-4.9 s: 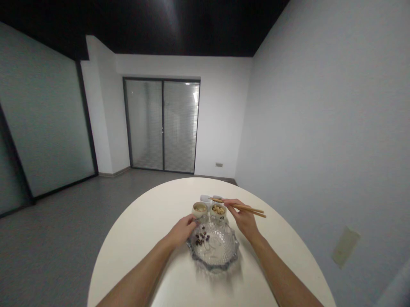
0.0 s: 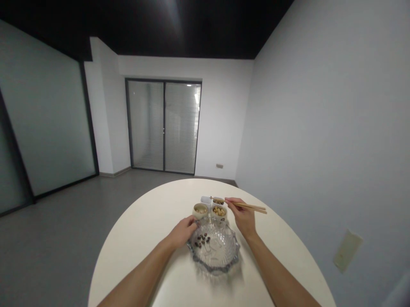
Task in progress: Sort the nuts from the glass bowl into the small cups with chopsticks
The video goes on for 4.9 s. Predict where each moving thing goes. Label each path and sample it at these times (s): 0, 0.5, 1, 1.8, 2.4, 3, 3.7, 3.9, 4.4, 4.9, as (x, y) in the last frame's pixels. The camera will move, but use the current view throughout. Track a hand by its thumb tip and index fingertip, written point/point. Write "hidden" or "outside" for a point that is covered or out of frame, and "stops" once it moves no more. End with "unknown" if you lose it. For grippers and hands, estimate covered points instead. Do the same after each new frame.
wooden chopsticks: (238, 204) (232, 207) (237, 209) (221, 222) (224, 218) (223, 220) (224, 220) (223, 221) (224, 220) (240, 200)
small dark nut: hidden hidden hidden hidden hidden hidden hidden hidden (199, 238) (208, 203)
right hand: (227, 201)/(226, 200) (223, 205)/(221, 203) (224, 210)/(224, 211) (212, 225)/(213, 222) (215, 221)/(216, 219) (214, 224)/(215, 224) (213, 225)/(214, 224) (213, 225)/(214, 225) (214, 224)/(215, 224) (229, 198)/(230, 198)

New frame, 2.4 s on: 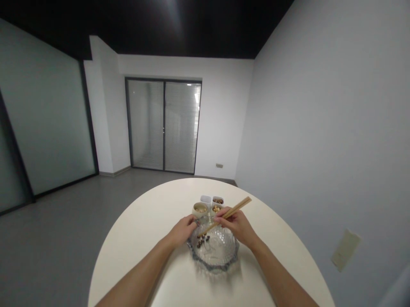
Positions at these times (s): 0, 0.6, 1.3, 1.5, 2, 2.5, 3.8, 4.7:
wooden chopsticks: (224, 217) (223, 219) (224, 218) (223, 220) (224, 219) (239, 199) (229, 218) (226, 222)
small dark nut: hidden hidden hidden hidden (199, 237) (208, 202) hidden hidden
right hand: (215, 219)/(215, 218) (214, 223)/(215, 222) (213, 223)/(214, 223) (213, 224)/(214, 223) (214, 222)/(215, 222) (229, 197)/(230, 197) (221, 220)/(222, 221) (217, 224)/(218, 225)

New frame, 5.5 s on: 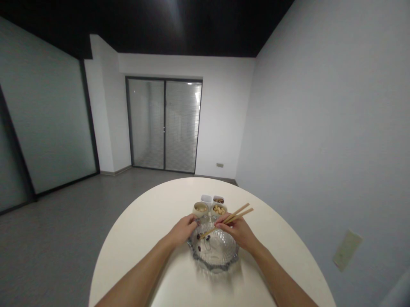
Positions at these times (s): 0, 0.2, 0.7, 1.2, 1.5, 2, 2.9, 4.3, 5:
wooden chopsticks: (226, 221) (226, 222) (226, 222) (228, 228) (227, 227) (227, 227) (236, 204) (233, 222) (232, 224)
small dark nut: hidden hidden (201, 233) (201, 233) (201, 233) (201, 233) (209, 197) hidden hidden
right hand: (216, 224)/(216, 224) (216, 225)/(215, 225) (215, 226)/(214, 226) (216, 234)/(217, 233) (215, 233)/(213, 231) (214, 231)/(212, 231) (225, 200)/(224, 201) (224, 225)/(223, 225) (222, 229)/(221, 227)

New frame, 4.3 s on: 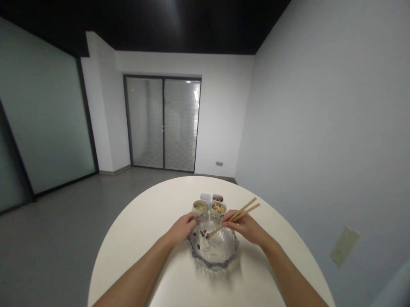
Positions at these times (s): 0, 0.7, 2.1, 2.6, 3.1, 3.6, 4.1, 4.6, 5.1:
wooden chopsticks: (233, 219) (232, 221) (240, 201) (234, 214) (233, 216) (234, 216) (239, 197) (234, 200) (235, 213)
small dark nut: hidden hidden (208, 233) (208, 233) (207, 233) (208, 230) (210, 194) hidden hidden
right hand: (223, 222)/(223, 223) (222, 226)/(221, 225) (227, 200)/(226, 201) (225, 217)/(224, 217) (225, 221)/(224, 221) (225, 219)/(224, 218) (228, 194)/(227, 194) (224, 198)/(222, 198) (223, 215)/(222, 214)

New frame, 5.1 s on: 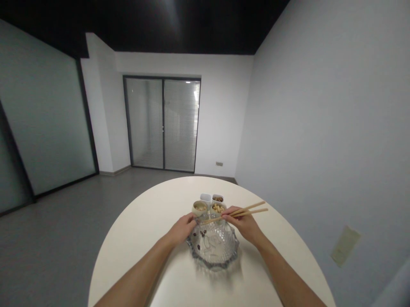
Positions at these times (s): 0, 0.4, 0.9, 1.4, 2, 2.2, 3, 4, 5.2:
wooden chopsticks: (234, 214) (224, 223) (227, 221) (237, 201) (237, 201) (238, 207) (225, 220) (229, 205) (227, 216)
small dark nut: (195, 235) (195, 235) (197, 232) (207, 200) hidden hidden hidden hidden hidden
right hand: (222, 216)/(222, 215) (212, 227)/(211, 226) (214, 226)/(213, 225) (224, 200)/(224, 200) (225, 198)/(225, 199) (225, 209)/(224, 208) (213, 226)/(213, 224) (218, 202)/(216, 201) (218, 220)/(218, 220)

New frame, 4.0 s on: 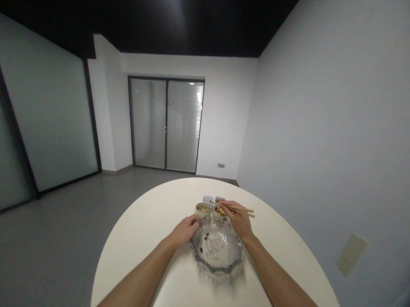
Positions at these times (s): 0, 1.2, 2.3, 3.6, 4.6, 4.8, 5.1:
wooden chopsticks: (233, 208) (231, 220) (241, 207) (232, 218) (246, 205) (240, 203) (237, 206)
small dark nut: (208, 235) (207, 234) (212, 200) hidden hidden hidden hidden
small dark nut: (206, 238) (206, 238) (206, 238) (206, 238) (213, 206) (211, 200) hidden
right hand: (221, 205)/(220, 204) (222, 223)/(221, 223) (229, 204)/(228, 202) (222, 222)/(222, 221) (232, 204)/(231, 202) (229, 200)/(228, 199) (226, 203)/(225, 202)

